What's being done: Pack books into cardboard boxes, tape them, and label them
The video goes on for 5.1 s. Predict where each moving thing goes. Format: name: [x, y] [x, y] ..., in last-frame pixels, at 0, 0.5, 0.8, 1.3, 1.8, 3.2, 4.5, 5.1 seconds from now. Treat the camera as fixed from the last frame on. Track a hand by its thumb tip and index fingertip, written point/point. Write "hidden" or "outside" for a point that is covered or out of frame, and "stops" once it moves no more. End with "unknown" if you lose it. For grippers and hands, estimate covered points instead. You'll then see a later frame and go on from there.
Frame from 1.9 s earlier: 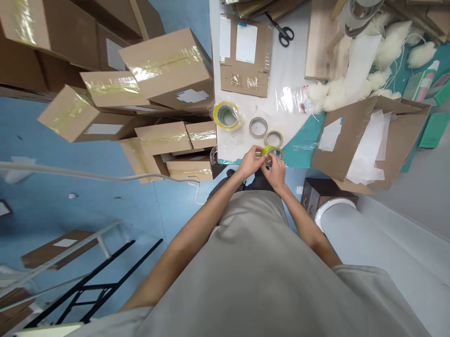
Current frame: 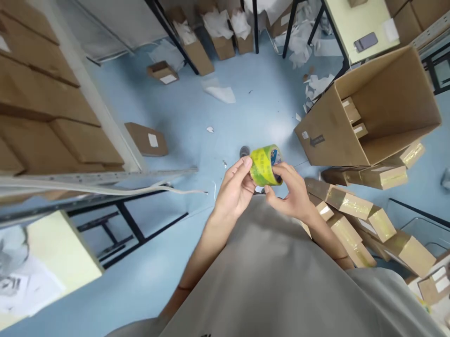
yellow-green packing tape roll: [265, 166] outside outside outside outside outside outside outside
left hand: [251, 157]/[256, 162] outside outside outside outside outside outside outside
right hand: [267, 186]/[263, 177] outside outside outside outside outside outside outside

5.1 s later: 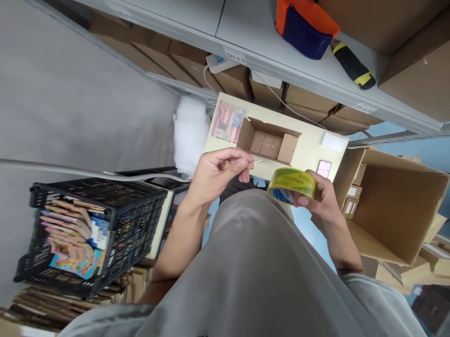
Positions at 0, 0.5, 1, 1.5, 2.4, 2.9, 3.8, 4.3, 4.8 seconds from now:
yellow-green packing tape roll: [291, 186] [292, 191] [271, 167] [257, 167] [245, 172] [203, 143] [213, 148] [226, 151] [246, 171]
orange and blue tape dispenser: [306, 28] [306, 28] [306, 28] [306, 28] [306, 28] [306, 28] [306, 28] [301, 26] [315, 40]
small open cardboard box: [268, 142] [268, 142] [268, 142] [268, 142] [268, 142] [270, 142] [260, 129] [256, 123] [256, 123]
left hand: [252, 160]/[251, 164] [255, 167]/[254, 165] [240, 165]/[245, 164] [219, 152]/[223, 154] [201, 167]/[206, 172] [181, 156]/[188, 158] [181, 145]/[189, 148] [199, 156]/[206, 160] [228, 171]/[232, 176]
right hand: [292, 200]/[299, 192] [303, 191]/[296, 189] [275, 166]/[278, 157] [251, 181]/[257, 179] [244, 168]/[252, 178] [274, 162]/[274, 158] [265, 149]/[264, 148] [295, 45]/[312, 22] [302, 64]/[316, 64]

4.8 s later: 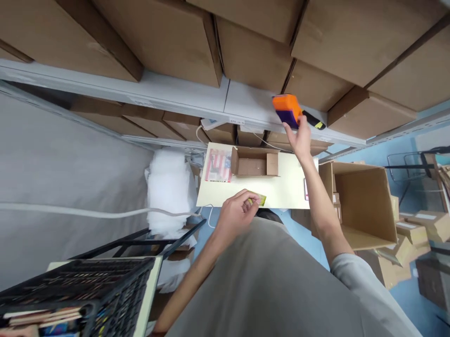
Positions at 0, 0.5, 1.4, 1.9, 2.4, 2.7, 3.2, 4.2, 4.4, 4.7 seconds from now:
yellow-green packing tape roll: [261, 199] [285, 195] [279, 191] stops
orange and blue tape dispenser: [287, 110] [317, 184] [292, 182] [287, 180] [286, 181] [290, 173] [287, 170] stops
left hand: [258, 199]/[259, 203] [286, 195]/[288, 197] [259, 195]/[258, 196] [256, 199]/[255, 198] stops
right hand: [284, 123]/[290, 121] [318, 186]/[310, 183] [294, 189]/[294, 186] [291, 185]/[290, 181] [291, 186]/[291, 184] [292, 182]/[292, 180] [290, 179]/[286, 177] [296, 174]/[294, 172] stops

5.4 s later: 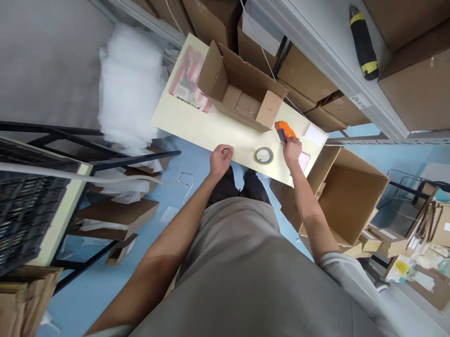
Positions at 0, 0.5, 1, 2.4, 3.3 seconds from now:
yellow-green packing tape roll: [264, 155] [264, 155] [264, 155] [258, 177] [305, 170]
orange and blue tape dispenser: [285, 132] [271, 156] [262, 162] [275, 175] [303, 196]
left hand: [231, 150]/[231, 150] [230, 149]/[230, 150] [229, 149]/[229, 149] [232, 126]/[230, 124] [407, 142]/[388, 139]
right hand: [285, 143]/[285, 140] [274, 165]/[273, 165] [270, 166]/[264, 166] [274, 190]/[266, 180] [299, 208]/[300, 203]

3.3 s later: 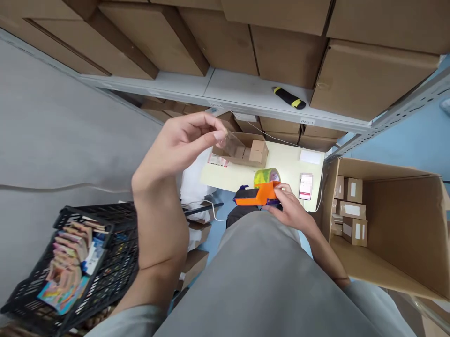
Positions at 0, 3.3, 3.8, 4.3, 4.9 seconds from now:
yellow-green packing tape roll: [266, 178] [250, 149] [244, 158] hidden hidden
orange and blue tape dispenser: [257, 195] [238, 165] [237, 168] [234, 178] [247, 152]
right hand: [260, 206]/[269, 205] [233, 171]/[242, 165] [230, 180]/[246, 178] [230, 185]/[246, 190] [248, 162]/[256, 156]

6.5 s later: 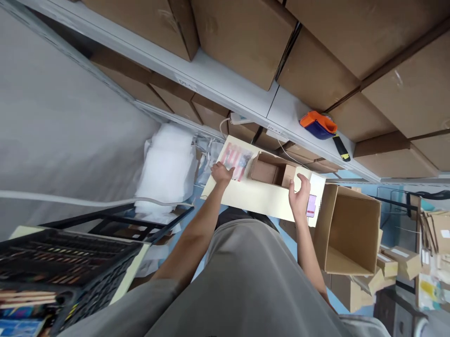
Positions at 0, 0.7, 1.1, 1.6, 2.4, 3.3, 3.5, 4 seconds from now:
small open cardboard box: [271, 171] [271, 171] [271, 171] [271, 171] [260, 178] [264, 183] stops
red-striped book in translucent wrap: [236, 161] [228, 145] [266, 167] [295, 174] [277, 159] [286, 177] [270, 180] [262, 181]
left hand: [234, 169]/[223, 164] [225, 161]/[218, 153] [258, 182]/[251, 170] [294, 192]/[284, 179] [265, 195]/[268, 194] [262, 197]/[268, 197] stops
right hand: [292, 181]/[295, 174] [286, 175]/[282, 172] [312, 172]/[273, 169] [311, 181]/[305, 172] [291, 174]/[286, 164] [301, 193]/[296, 181] [289, 191]/[280, 180] [276, 182]/[267, 178]

